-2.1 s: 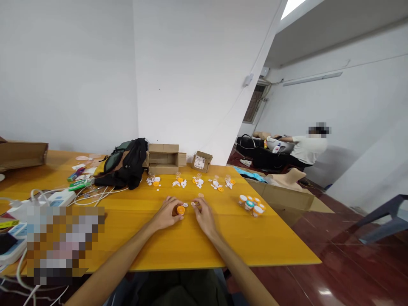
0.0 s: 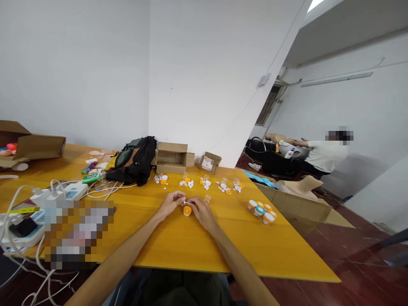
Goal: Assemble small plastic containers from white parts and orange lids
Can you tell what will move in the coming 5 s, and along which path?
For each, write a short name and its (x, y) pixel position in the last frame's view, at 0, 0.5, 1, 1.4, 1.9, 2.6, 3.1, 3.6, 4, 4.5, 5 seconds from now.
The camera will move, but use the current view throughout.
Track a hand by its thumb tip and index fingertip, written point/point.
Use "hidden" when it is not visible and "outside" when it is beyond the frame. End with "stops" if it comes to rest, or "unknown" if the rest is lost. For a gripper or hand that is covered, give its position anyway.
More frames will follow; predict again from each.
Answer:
small white plastic body piece: (184, 200) (186, 201) (186, 200) (186, 200) (187, 199) (189, 201) (192, 198) stops
right hand: (189, 203)/(185, 206) (188, 203)/(184, 205) (188, 204)/(182, 205) (188, 203)/(184, 205) (189, 202)/(183, 203) (190, 200)/(186, 203) (193, 196)/(190, 199) stops

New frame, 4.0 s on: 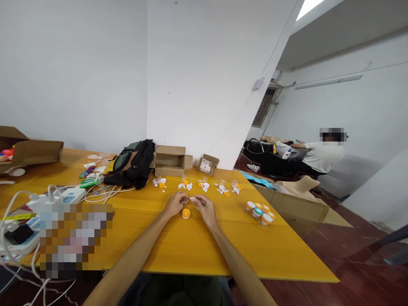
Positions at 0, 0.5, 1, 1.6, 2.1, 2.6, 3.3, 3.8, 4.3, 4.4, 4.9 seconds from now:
left hand: (186, 202)/(189, 203) (187, 202)/(189, 202) (190, 201)/(191, 200) (191, 200)/(192, 197) stops

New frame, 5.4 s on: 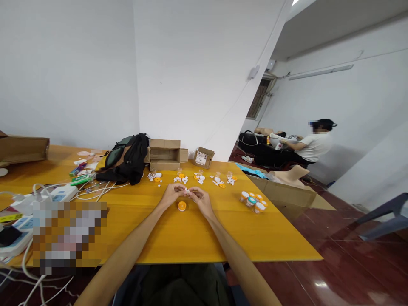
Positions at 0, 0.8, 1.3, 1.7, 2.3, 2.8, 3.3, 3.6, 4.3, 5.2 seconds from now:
small white plastic body piece: (187, 191) (187, 192) (187, 192) (188, 193) (188, 193) (189, 192) (180, 189) (179, 188) (187, 192) (189, 192)
right hand: (187, 193)/(187, 193) (187, 193)/(187, 193) (187, 193)/(187, 193) (186, 193)/(187, 194) (188, 193)/(188, 194) (190, 191)/(190, 193) (191, 194)/(190, 197) (190, 199)/(188, 201) (189, 193)/(189, 194) (190, 193)/(189, 192)

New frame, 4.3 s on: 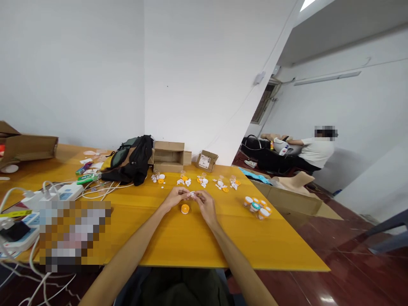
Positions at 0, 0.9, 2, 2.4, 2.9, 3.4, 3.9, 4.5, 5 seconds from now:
small white plastic body piece: (191, 195) (192, 195) (192, 196) (193, 195) (190, 199) (187, 202) stops
left hand: (193, 195)/(190, 197) (192, 198)/(190, 199) (195, 197)/(190, 199) (195, 196)/(191, 198) (183, 217)/(185, 208) (186, 211)/(186, 207) stops
right hand: (193, 195)/(192, 196) (194, 195)/(193, 194) (192, 195)/(190, 196) (193, 194)/(191, 194) (189, 198)/(187, 198) (187, 202)/(182, 202) stops

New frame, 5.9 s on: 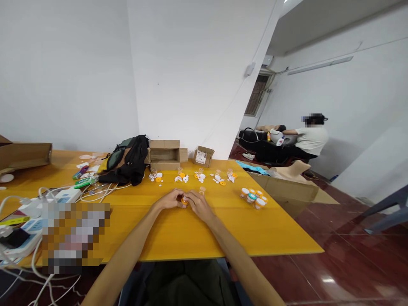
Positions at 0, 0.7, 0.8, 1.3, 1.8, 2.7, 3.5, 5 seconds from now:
round orange and white lid: (184, 203) (184, 203) (184, 203) (184, 202) (185, 197) (187, 191) (188, 191) (184, 194)
left hand: (185, 207)/(185, 203) (184, 207)/(184, 204) (184, 207)/(184, 204) (184, 207)/(185, 203) (189, 201)/(187, 196) (191, 195)/(190, 191) (192, 198)/(191, 192) (191, 202)/(190, 195)
right hand: (186, 198)/(179, 199) (186, 199)/(180, 200) (186, 199)/(180, 200) (186, 198)/(180, 197) (190, 191)/(187, 192) (190, 192)/(188, 191) (191, 185)/(186, 200) (188, 196)/(188, 193)

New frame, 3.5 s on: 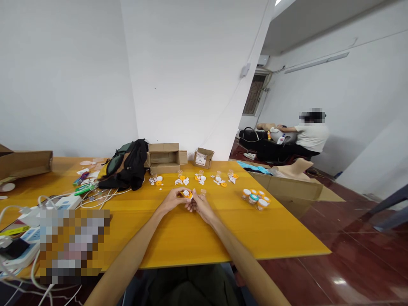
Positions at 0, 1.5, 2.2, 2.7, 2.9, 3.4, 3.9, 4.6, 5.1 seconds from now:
right hand: (192, 188)/(187, 203) (188, 199)/(189, 196) (189, 199)/(191, 201) (190, 201)/(190, 200) (190, 200)/(192, 203) (189, 199)/(191, 201) stops

